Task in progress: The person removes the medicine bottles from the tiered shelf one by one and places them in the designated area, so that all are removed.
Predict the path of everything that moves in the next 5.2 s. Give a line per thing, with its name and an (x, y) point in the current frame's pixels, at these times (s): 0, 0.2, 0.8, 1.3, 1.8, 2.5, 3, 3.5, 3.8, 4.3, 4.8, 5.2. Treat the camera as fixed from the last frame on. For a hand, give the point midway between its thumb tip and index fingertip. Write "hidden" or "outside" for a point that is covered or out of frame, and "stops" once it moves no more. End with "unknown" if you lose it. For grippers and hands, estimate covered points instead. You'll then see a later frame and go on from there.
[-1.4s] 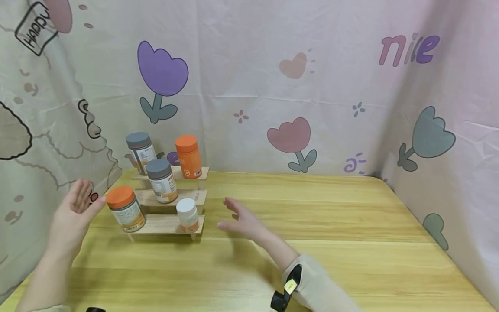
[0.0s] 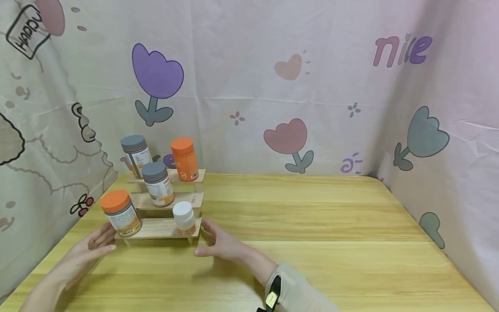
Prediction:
three-tier wooden shelf: (165, 209) (164, 209) (177, 211) (195, 208) (211, 207) (232, 208) (241, 209) stops
all-orange bottle: (185, 159) (185, 160) (197, 160) (217, 159) (232, 159) (255, 161) (264, 161) stops
gray-lidded bottle: (138, 156) (137, 156) (150, 157) (170, 156) (186, 155) (209, 156) (219, 157) stops
gray-lidded bottle: (158, 184) (158, 184) (172, 185) (191, 183) (208, 182) (231, 183) (241, 184) stops
small white bottle: (185, 218) (185, 218) (199, 219) (218, 217) (234, 216) (258, 217) (269, 218) stops
orange-lidded dark bottle: (122, 213) (121, 214) (135, 215) (158, 212) (175, 209) (200, 210) (211, 212) stops
right hand: (192, 237) (193, 237) (208, 237) (227, 234) (243, 234) (266, 236) (277, 236) (279, 234) (283, 225) (288, 205) (289, 176) (276, 159)

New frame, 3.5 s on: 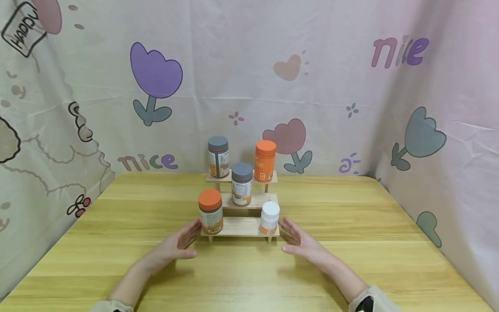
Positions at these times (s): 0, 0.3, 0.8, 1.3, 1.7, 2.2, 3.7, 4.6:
all-orange bottle: (264, 160) (265, 161) (265, 161) (265, 161) (265, 161) (265, 160) (295, 166) (305, 189)
right hand: (279, 234) (283, 225) (289, 205) (289, 176) (277, 159) (268, 149) (294, 154) (307, 179)

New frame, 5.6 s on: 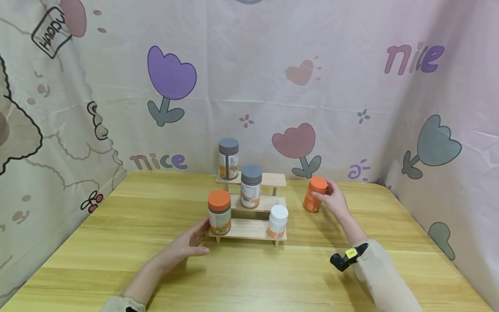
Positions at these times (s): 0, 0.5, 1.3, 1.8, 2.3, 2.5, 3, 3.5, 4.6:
gray-lidded bottle: (228, 159) (228, 159) (228, 159) (228, 159) (228, 159) (228, 159) (229, 158) (229, 158) (248, 153)
right hand: (317, 186) (322, 179) (300, 150) (270, 138) (245, 135) (236, 137) (225, 142) (223, 143) (243, 138)

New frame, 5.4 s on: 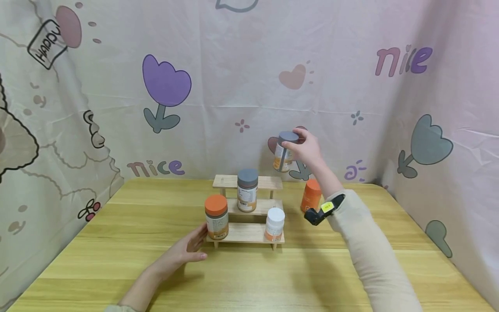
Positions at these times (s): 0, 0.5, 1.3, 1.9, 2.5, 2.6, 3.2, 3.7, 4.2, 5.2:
gray-lidded bottle: (285, 152) (317, 155) (349, 176) (348, 192) (345, 199) stops
right hand: (284, 135) (320, 139) (354, 162) (352, 180) (351, 187) (350, 186) (353, 186) (355, 179) (347, 169) (294, 161)

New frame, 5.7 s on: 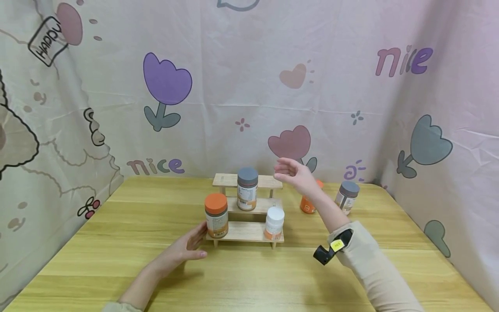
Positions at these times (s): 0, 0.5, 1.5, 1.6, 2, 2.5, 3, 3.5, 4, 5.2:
gray-lidded bottle: (247, 189) (247, 189) (247, 188) (247, 188) (250, 189) (262, 181) (284, 175) (306, 177) (326, 187) (336, 210)
right hand: (272, 168) (255, 176) (243, 176) (243, 176) (246, 175) (260, 166) (284, 160) (308, 162) (329, 173) (338, 198)

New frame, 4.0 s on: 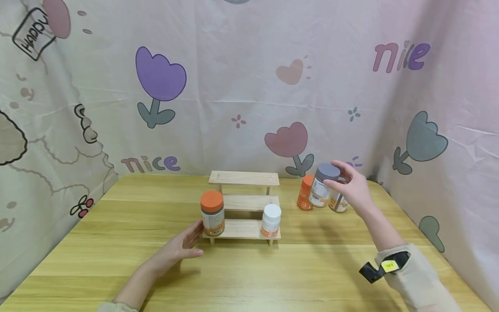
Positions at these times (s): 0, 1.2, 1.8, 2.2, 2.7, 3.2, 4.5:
gray-lidded bottle: (324, 185) (332, 208) stops
right hand: (326, 170) (335, 195) (334, 198) (337, 194) (332, 182) (308, 184) (267, 211)

